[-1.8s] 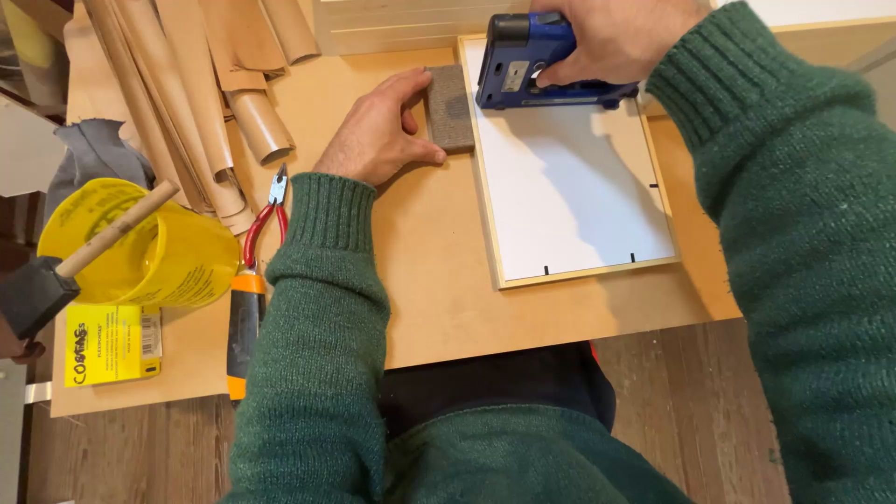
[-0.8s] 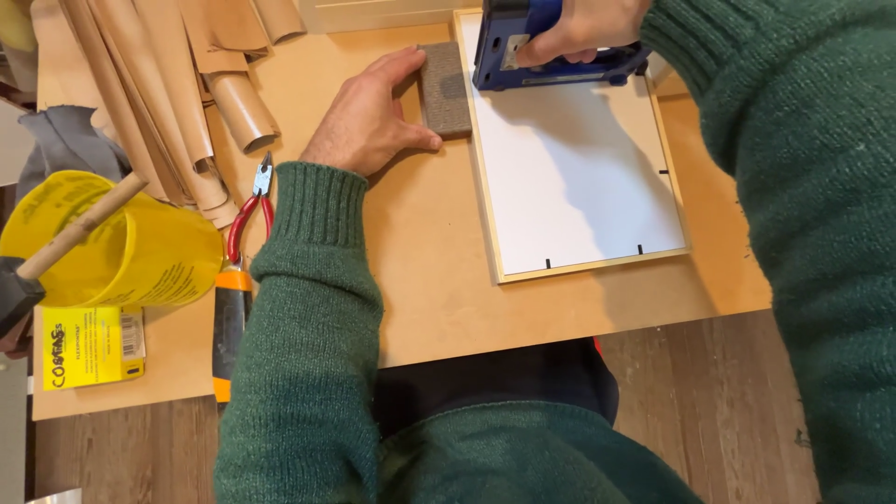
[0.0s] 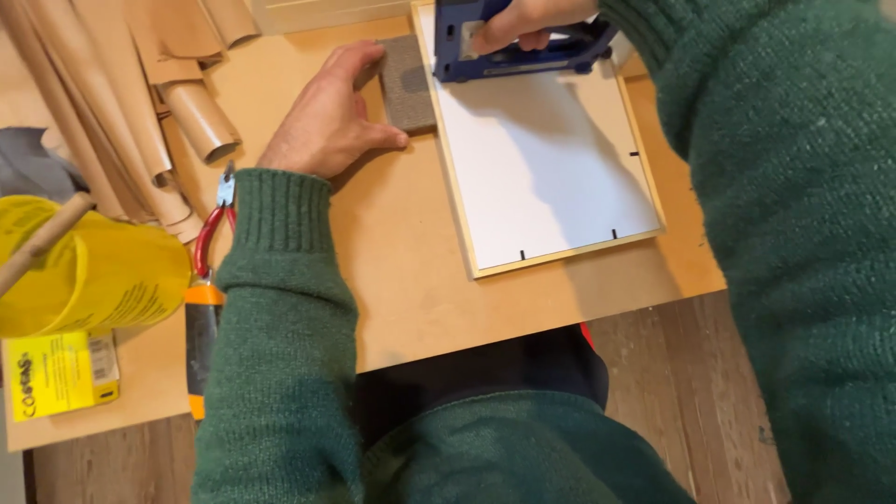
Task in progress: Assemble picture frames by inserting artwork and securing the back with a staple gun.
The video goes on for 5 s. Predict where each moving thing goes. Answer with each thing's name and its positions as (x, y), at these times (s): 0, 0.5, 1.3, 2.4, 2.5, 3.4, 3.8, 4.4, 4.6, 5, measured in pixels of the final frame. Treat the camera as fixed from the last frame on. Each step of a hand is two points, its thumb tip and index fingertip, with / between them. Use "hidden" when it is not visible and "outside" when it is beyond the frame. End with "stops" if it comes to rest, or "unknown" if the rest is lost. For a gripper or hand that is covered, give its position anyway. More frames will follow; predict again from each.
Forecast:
blue staple gun: (501, 42) (511, 125) (514, 161) (513, 159) (513, 158) (514, 158) (551, 144) (764, 144) (766, 121) (786, 124)
grey sanding block: (407, 84) (398, 135) (410, 162) (411, 163) (412, 161) (412, 161) (416, 158) (242, 83) (228, 74) (228, 74)
left hand: (404, 144)/(381, 45) (402, 203)/(361, 95) (417, 240)/(373, 132) (417, 242)/(373, 136) (417, 241)/(373, 137) (421, 243)/(373, 139) (422, 237)/(376, 131) (273, 133)/(206, 82) (267, 127)/(210, 79) (416, 117)/(394, 97)
right hand: (477, 48)/(491, 36) (487, 140)/(520, 85) (498, 173)/(550, 130) (497, 168)/(525, 115) (494, 168)/(527, 118) (500, 165)/(511, 121) (538, 158)/(585, 117) (758, 91)/(773, 119) (755, 88)/(762, 118) (692, 106)/(711, 83)

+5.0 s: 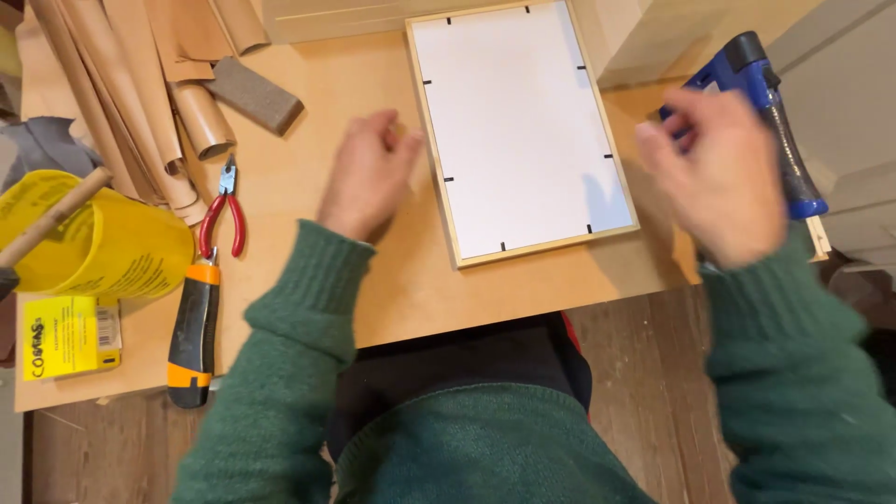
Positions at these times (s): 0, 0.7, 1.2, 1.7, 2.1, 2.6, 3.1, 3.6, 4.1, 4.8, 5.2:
wooden picture frame with smiley drawing: (515, 129) (473, 175) (439, 160) (439, 229) (452, 248) (457, 251) (460, 258) (410, 229) (463, 221) outside outside
left hand: (409, 130)/(391, 113) (356, 197)/(366, 176) (286, 329)/(275, 282) (261, 393)/(257, 312) (267, 384)/(327, 317) (292, 388)/(352, 334) (313, 384)/(363, 331) (290, 366)/(338, 332) (355, 390)/(389, 329) (428, 407)/(434, 374) (430, 388)/(432, 357)
right hand: (653, 126)/(671, 107) (577, 218)/(574, 189) (603, 273)/(611, 221) (585, 313)/(598, 234) (614, 309)/(565, 256) (615, 301)/(570, 270) (609, 297)/(567, 264) (605, 348)/(571, 315) (558, 393)/(534, 346) outside outside

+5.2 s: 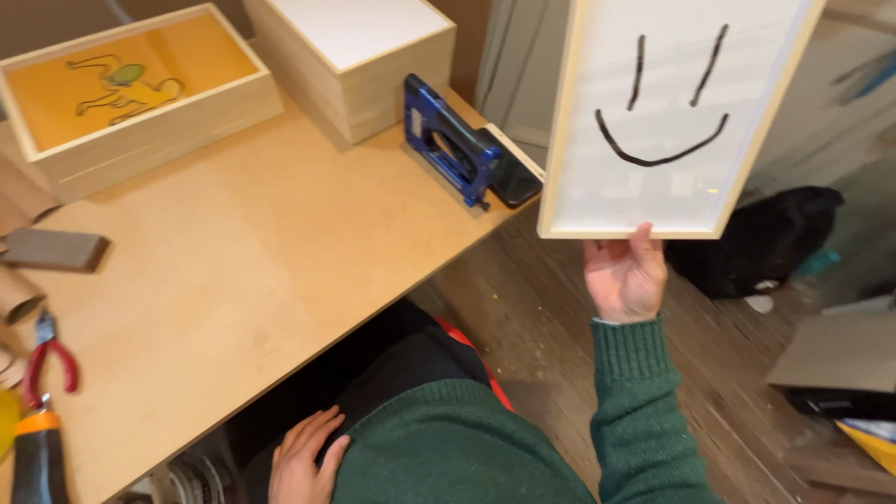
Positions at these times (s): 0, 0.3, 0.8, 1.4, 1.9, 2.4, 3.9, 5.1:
wooden picture frame with smiley drawing: (665, 98) (609, 60) (357, 0) (322, 317) (173, 222) (137, 175) (120, 64) (126, 69)
left hand: (345, 437)/(339, 411) (346, 434)/(338, 413) (343, 441)/(338, 422) (81, 406)/(145, 353) outside (20, 334)/outside (10, 136)/(14, 132) (16, 136)/(13, 130)
right hand: (647, 227)/(643, 200) (619, 195)/(602, 175) (433, 57)/(416, 48) (421, 208)/(403, 230) (400, 180)/(354, 122) (292, 154)/(293, 102) (244, 50)/(244, 29) (249, 47)/(244, 29)

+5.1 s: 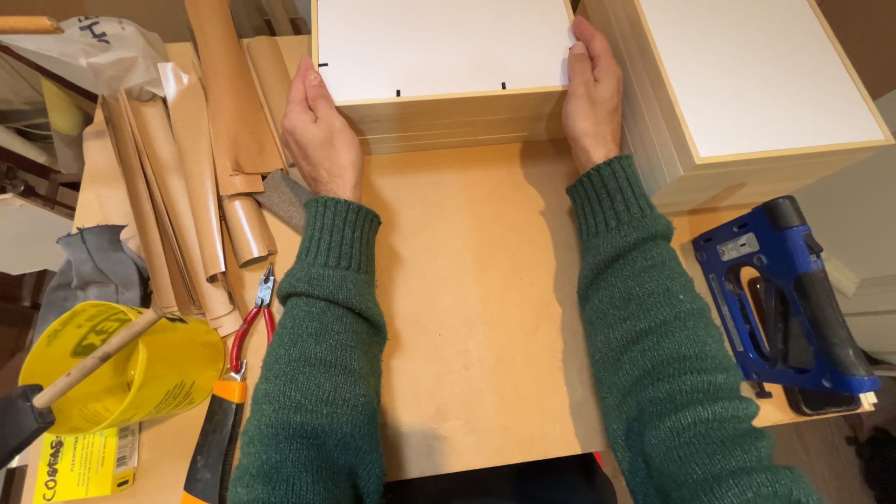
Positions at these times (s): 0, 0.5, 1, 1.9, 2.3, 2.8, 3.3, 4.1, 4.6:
grey sanding block: (284, 199) (284, 199) (284, 199) (284, 199) (284, 199) (284, 199) (284, 199) (411, 148) (455, 162)
wooden picture frame with smiley drawing: (444, 34) (453, 78) stops
wooden picture frame with white back: (756, 70) (756, 70) (756, 70) (845, 198) (495, 361) (493, 335) (486, 326) (491, 323) (495, 324)
left hand: (310, 75)/(306, 57) (345, 24)/outside (622, 39)/(591, 12) (675, 166)/(583, 62) (434, 441)/(370, 340) (432, 386)/(382, 323) (357, 316)/(346, 269) (397, 188)/(390, 133) (450, 186)/(441, 150)
right hand: (580, 50)/(581, 20) outside (852, 19)/(846, 11) outside (648, 449)/(606, 326) (586, 386)/(578, 321) (573, 375)/(581, 317) (563, 394)/(579, 336) (553, 470)/(577, 374)

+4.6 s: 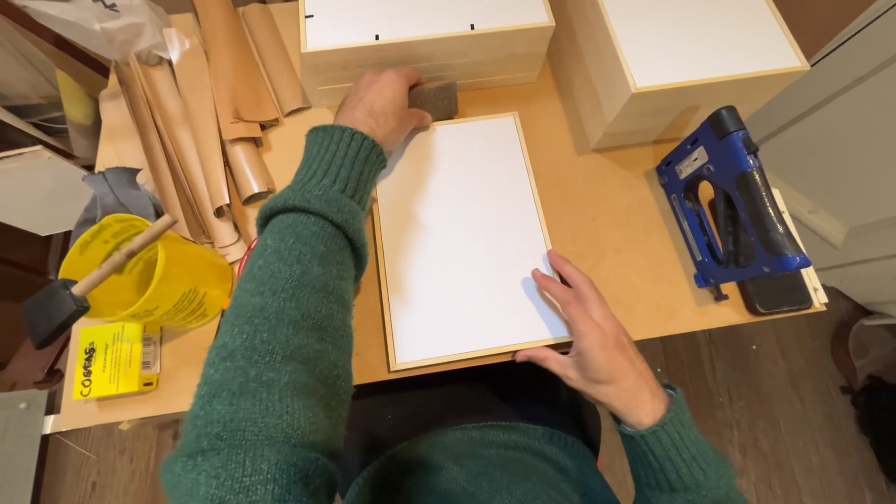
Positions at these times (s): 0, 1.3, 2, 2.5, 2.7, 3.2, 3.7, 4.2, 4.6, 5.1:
blue staple gun: (728, 200) (728, 200) (751, 193) (723, 194) (568, 215) (422, 199) (412, 193) (414, 194) (415, 192) (415, 184)
grey sanding block: (431, 101) (338, 227) (340, 235) (340, 236) (336, 237) (336, 223) (346, 212) (348, 212) (351, 211) (347, 205)
wooden picture frame with white back: (466, 238) (489, 246) stops
left hand: (425, 120)/(417, 88) (342, 247)/(316, 230) (385, 270)/(325, 220) (341, 260)/(326, 228) (351, 268)/(315, 223) (361, 238)/(295, 196) (387, 230)/(308, 177) (388, 231)/(313, 181) (386, 230)/(315, 181) (382, 226)/(317, 187)
right hand: (518, 360)/(538, 272) (582, 245)/(606, 195) (743, 192)/(751, 197) (715, 209)/(703, 188) (574, 236)/(595, 216) (424, 216)/(443, 182) (417, 208)/(439, 179) (414, 213)/(451, 187) (416, 211)/(451, 194) (410, 211)/(451, 184)

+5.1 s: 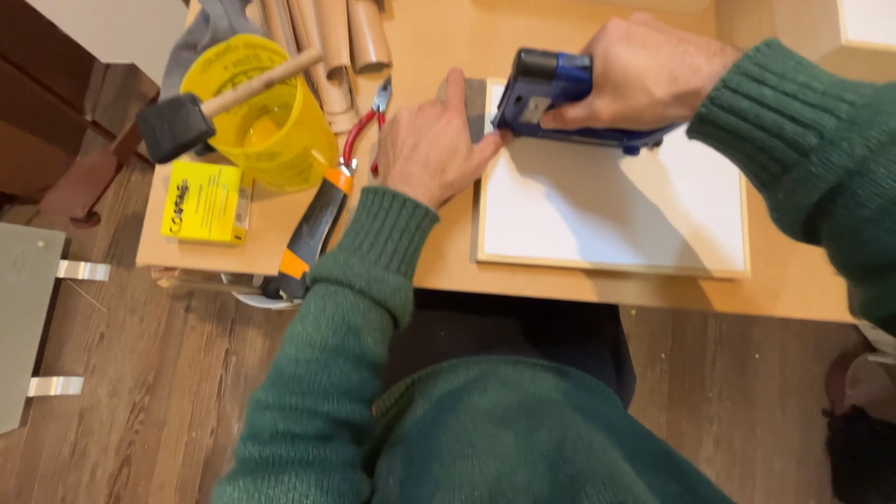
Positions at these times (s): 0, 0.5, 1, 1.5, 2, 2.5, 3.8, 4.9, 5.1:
blue staple gun: (563, 101) (573, 204) (556, 227) (545, 219) (545, 216) (542, 194) (423, 149) stops
grey sanding block: (473, 109) (455, 207) (457, 215) (456, 212) (458, 210) (430, 269) (411, 441) (676, 200) (786, 173)
left hand: (505, 141)/(445, 82) (495, 240)/(429, 159) (494, 251)/(430, 168) (492, 248)/(430, 170) (491, 250)/(435, 182) (435, 327)/(401, 240) outside/(415, 356) (460, 265)/(400, 188) (440, 162)/(384, 93)
right hand: (550, 128)/(594, 112) (562, 219)/(599, 198) (540, 251)/(583, 228) (531, 246)/(578, 227) (538, 240)/(577, 221) (532, 180)/(522, 199) (485, 225)/(485, 220) (701, 233)/(699, 176) (794, 184)/(804, 156)

